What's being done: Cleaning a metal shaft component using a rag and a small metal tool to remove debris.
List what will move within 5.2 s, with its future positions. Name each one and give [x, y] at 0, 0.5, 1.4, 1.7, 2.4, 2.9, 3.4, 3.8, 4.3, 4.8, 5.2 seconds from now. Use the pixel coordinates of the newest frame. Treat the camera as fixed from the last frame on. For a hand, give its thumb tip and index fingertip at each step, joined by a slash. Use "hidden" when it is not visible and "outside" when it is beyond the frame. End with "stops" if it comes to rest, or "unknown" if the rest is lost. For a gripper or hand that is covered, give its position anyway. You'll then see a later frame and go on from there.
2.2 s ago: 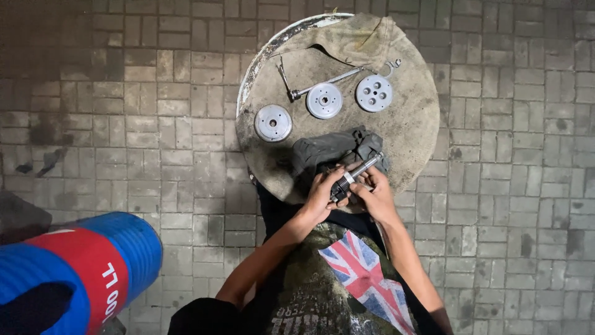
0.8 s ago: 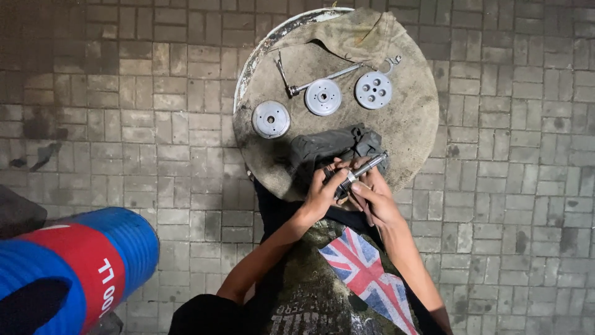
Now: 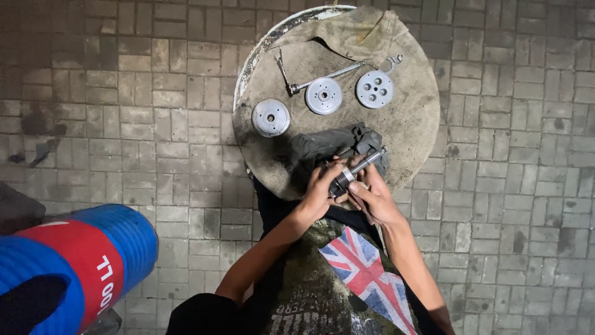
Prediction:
metal shaft with bearing and black gear end: [355, 170] [353, 169] [348, 166] [349, 168] [351, 170] [352, 170] [356, 170] [358, 171] [342, 157] [350, 162] [353, 165]
small thin metal tool: [364, 208] [363, 216] [361, 216] [362, 217] [365, 218] [366, 212] [366, 213] [363, 217] [378, 207] [372, 188] [369, 187]
left hand: [339, 163]/[347, 168] [341, 160]/[349, 166] [329, 164]/[334, 163] [337, 167]/[343, 168] [336, 167]/[344, 162] [344, 171]/[349, 165] [345, 171]/[351, 168] [346, 167]/[354, 165] [326, 151]/[338, 155] [335, 159]/[344, 159] [340, 164]/[347, 163]
right hand: [347, 182]/[351, 163] [348, 180]/[353, 164] [342, 183]/[347, 159] [340, 181]/[346, 162] [344, 183]/[352, 163] [347, 178]/[357, 163] [349, 178]/[359, 163] [351, 178]/[360, 165] [379, 180]/[378, 179] [357, 175]/[362, 170] [357, 175]/[361, 175]

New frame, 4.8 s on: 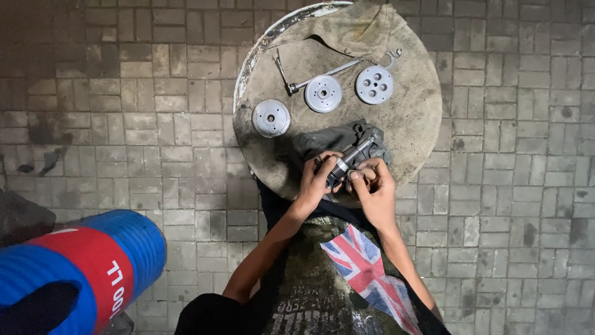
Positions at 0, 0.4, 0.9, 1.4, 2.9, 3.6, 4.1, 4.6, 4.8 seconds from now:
metal shaft with bearing and black gear end: [348, 160] [351, 162] [354, 166] [356, 169] [358, 169] [340, 159] [348, 161] [351, 168] [352, 169]
small thin metal tool: [370, 185] [368, 185] [359, 190] [350, 195] [352, 193] hidden hidden hidden hidden
left hand: [332, 158]/[342, 157] [338, 162]/[345, 161] [344, 168]/[352, 166] [344, 167]/[353, 165] [349, 167]/[355, 167] [323, 150]/[340, 165] [331, 157]/[347, 158] [339, 163]/[350, 162] [341, 162]/[352, 160]
right hand: [355, 173]/[360, 167] [355, 173]/[359, 172] [355, 176]/[366, 162] [355, 178]/[347, 172] [357, 177]/[352, 177] [355, 175]/[357, 156] [348, 168]/[345, 155] [345, 176]/[344, 161] [346, 175]/[343, 163]

